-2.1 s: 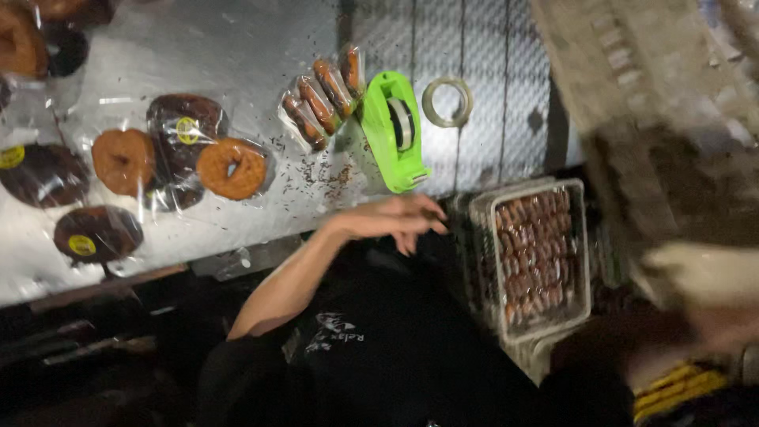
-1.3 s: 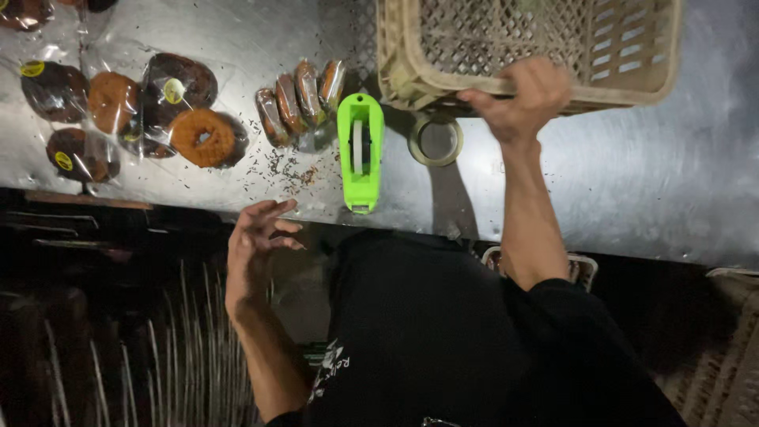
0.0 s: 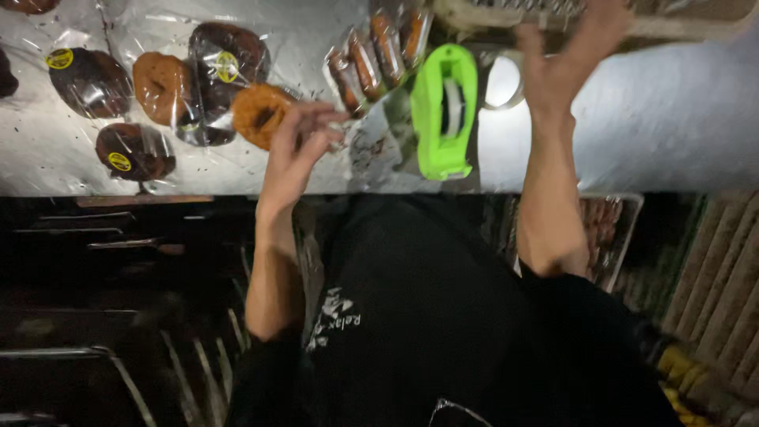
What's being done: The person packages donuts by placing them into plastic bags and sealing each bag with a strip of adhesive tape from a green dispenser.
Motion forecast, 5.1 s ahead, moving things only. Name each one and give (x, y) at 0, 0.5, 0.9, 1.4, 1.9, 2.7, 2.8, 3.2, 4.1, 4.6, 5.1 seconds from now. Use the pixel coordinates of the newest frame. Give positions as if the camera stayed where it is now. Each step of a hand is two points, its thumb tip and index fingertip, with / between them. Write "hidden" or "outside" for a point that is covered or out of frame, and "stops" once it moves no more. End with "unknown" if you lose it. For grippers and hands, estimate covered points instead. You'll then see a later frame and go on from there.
green tape dispenser: (446, 113) (422, 129) (423, 140) (418, 86) stops
tape roll on black hub: (452, 108) (416, 122) (423, 108) (474, 120) (577, 144) (551, 137) (528, 127) (345, 88) (262, 45) (333, 113) (656, 167)
clear tape roll: (500, 81) (500, 81) (500, 81) (497, 111) (599, 140) (538, 135) (521, 127) (345, 90) (313, 85) (368, 128) (650, 156)
left hand: (331, 134)/(335, 108) (398, 142)/(411, 112) (408, 146)/(405, 86) (468, 149)/(453, 87) (530, 181)/(551, 104) (516, 204)/(521, 67) (501, 202)/(497, 65) (316, 85)/(355, 24) (286, 70)/outside (344, 140)/(338, 44) (626, 181)/(643, 70)
right hand: (530, 31)/(572, 4) (418, 132)/(442, 128) (429, 130)/(449, 125) (490, 132)/(517, 95) (571, 187)/(619, 116) (515, 188)/(555, 97) (498, 185)/(543, 90) (351, 157)/(381, 55) (285, 160)/(342, 42) (346, 200)/(382, 83) (609, 206)/(633, 104)

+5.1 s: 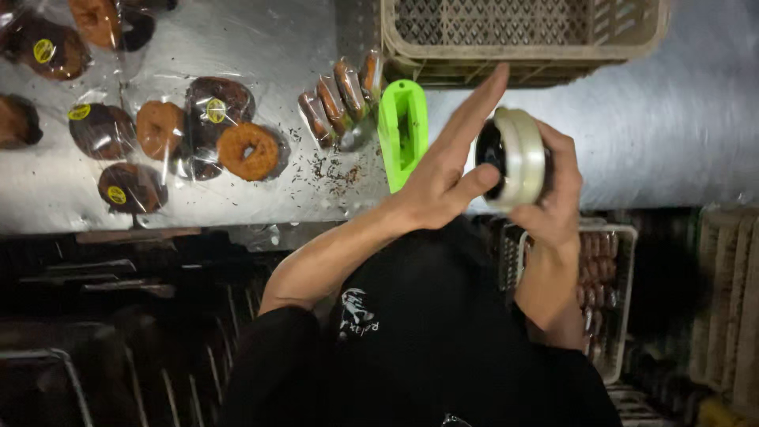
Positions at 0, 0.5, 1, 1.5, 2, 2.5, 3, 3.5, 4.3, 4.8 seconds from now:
tape roll on black hub: (500, 158) (446, 135) (381, 123) (388, 116) (363, 132) (421, 187) (492, 197) (488, 215) (434, 205) (395, 198)
clear tape roll: (524, 158) (456, 130) (393, 123) (393, 106) (382, 134) (430, 184) (499, 193) (492, 210) (439, 204) (398, 200)
left hand: (493, 178)/(496, 83) (473, 127)/(441, 108) (369, 118)/(365, 99) (346, 89)/(368, 94) (325, 127)/(378, 118) (381, 138)/(418, 151) (463, 175)/(474, 170) (526, 259)/(494, 175) (462, 234)/(431, 195) (400, 207)/(376, 170)
right hand: (507, 211)/(521, 120) (508, 136)/(437, 108) (407, 145)/(388, 133) (443, 178)/(459, 159) (383, 184)/(407, 144) (428, 226)/(439, 191) (509, 223)/(492, 203) (486, 219)/(479, 209) (437, 223)/(431, 221) (391, 212)/(380, 190)

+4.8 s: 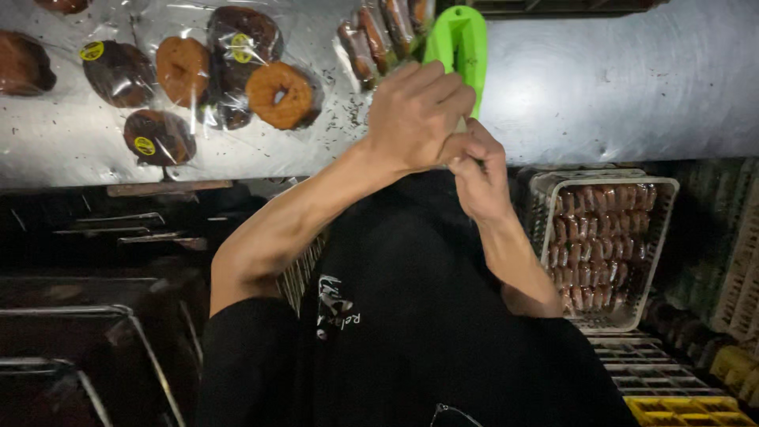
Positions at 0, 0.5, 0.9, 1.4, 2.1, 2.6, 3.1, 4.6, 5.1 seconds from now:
green tape dispenser: (458, 59) (458, 59) (458, 59) (458, 59) (472, 84) (465, 82) (467, 75) (529, 57) (566, 72)
tape roll on black hub: (474, 142) (429, 132) (393, 123) (424, 137) (483, 66) (468, 66) (470, 70) (574, 50) (574, 50)
clear tape roll: (472, 145) (438, 146) (412, 147) (440, 158) (496, 71) (479, 72) hidden (555, 42) (596, 55)
bunch of four bagged donuts: (384, 38) (384, 38) (384, 38) (384, 38) (384, 38) (384, 38) (384, 38) hidden (449, 56)
left hand: (493, 155)/(458, 107) (451, 152)/(426, 100) (428, 117)/(434, 44) (464, 123)/(468, 49) (458, 151)/(425, 88) (492, 155)/(458, 75) (486, 152)/(446, 69) unknown
right hand: (458, 158)/(447, 132) (428, 149)/(418, 123) (405, 118)/(420, 103) (430, 126)/(455, 107) (503, 33)/(508, 32) (498, 36)/(501, 28) (478, 71)/(481, 65) (556, 60)/(555, 58) (551, 130)/(549, 127)

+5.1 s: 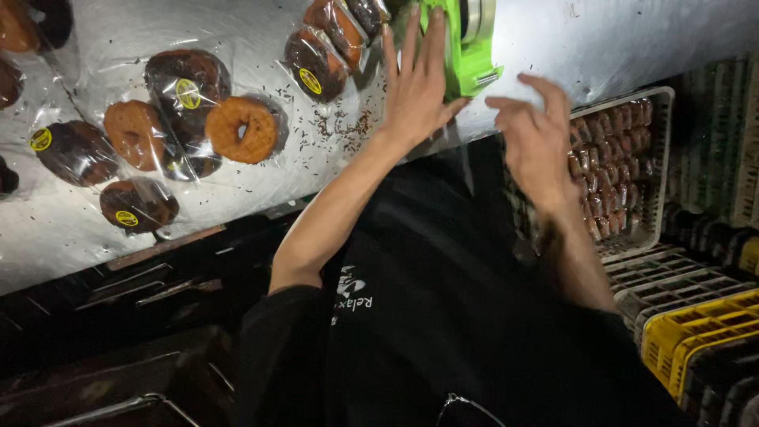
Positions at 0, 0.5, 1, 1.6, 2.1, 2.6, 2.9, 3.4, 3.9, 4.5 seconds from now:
bagged chocolate-topped donut: (242, 130) (262, 132) (302, 132) (383, 140) (502, 142) (523, 115) (499, 109) (425, 117) (409, 140) (415, 138)
left hand: (467, 100)/(434, 18) (327, 108)/(285, 82) (290, 181)/(264, 186) (319, 168)/(324, 140) (497, 128)/(487, 122) (609, 117)/(609, 116) (566, 129)/(562, 119) (434, 121)/(386, 97) (400, 118)/(377, 124) (396, 115)/(376, 122)
right hand: (498, 109)/(494, 108) (516, 170)/(521, 173) (320, 188)/(309, 148) (390, 162)/(385, 145) (623, 130)/(609, 117) (607, 121)/(614, 78) (589, 129)/(607, 117) (440, 124)/(447, 117) (509, 49)/(523, 41) (476, 118)/(478, 131)

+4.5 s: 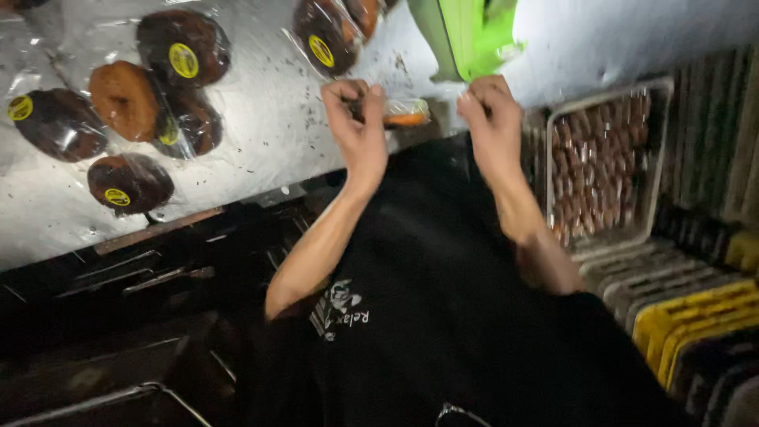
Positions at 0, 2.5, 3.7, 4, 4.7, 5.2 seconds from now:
green tape dispenser: (480, 36) outside outside stops
bagged chocolate-topped donut: (187, 123) hidden (438, 74) (470, 77) (506, 45) (421, 77)
right hand: (463, 91)/(465, 105) outside (474, 45)/(479, 45) (575, 27)/(574, 26) (545, 40)/outside (439, 44)/(447, 24)

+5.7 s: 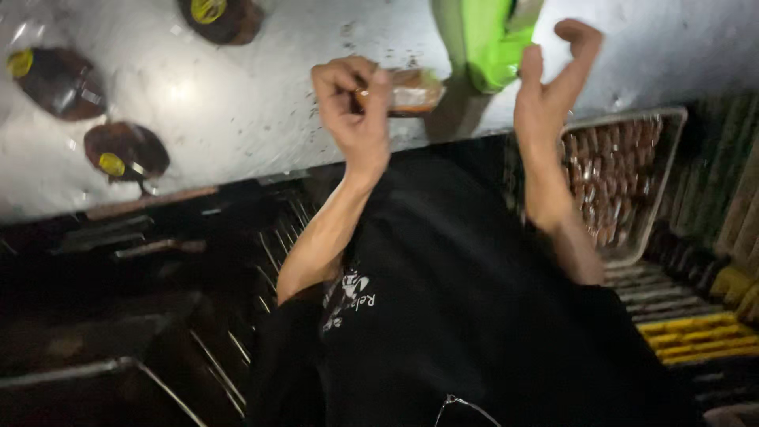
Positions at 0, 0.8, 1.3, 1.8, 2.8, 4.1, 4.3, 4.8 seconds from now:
bagged chocolate-topped donut: (403, 93) (423, 98) (383, 31) (399, 8) stops
bagged chocolate-topped donut: hidden hidden hidden hidden (401, 164) (366, 85) (363, 99) (364, 94)
left hand: (385, 74)/(357, 86) (407, 69)/(386, 78) (388, 42)/(368, 3) unknown
right hand: (519, 42)/(540, 32) (445, 115)/(451, 116) (441, 74)/(465, 41) (344, 96)/(353, 50) (474, 159)/(475, 144) (368, 77)/(376, 75) (406, 74)/(443, 43) (486, 81)/(485, 95)

